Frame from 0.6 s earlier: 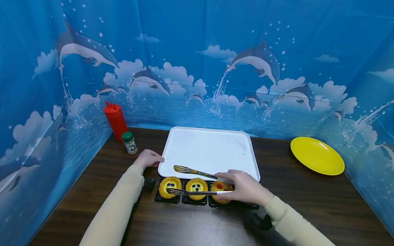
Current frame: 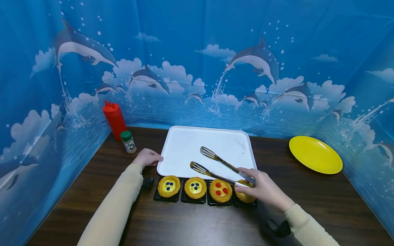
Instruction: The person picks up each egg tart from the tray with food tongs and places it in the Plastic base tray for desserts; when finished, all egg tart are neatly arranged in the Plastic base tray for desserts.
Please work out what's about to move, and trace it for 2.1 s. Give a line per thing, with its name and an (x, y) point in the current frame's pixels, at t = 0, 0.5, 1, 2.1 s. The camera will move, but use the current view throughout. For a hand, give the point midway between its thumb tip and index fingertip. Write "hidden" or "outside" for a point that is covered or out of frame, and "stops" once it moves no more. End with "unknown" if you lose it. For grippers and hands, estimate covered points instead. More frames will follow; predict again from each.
metal food tongs: (227, 173) (247, 169) (269, 168) (278, 168)
right hand: (232, 179) (249, 174) (269, 172) (277, 166)

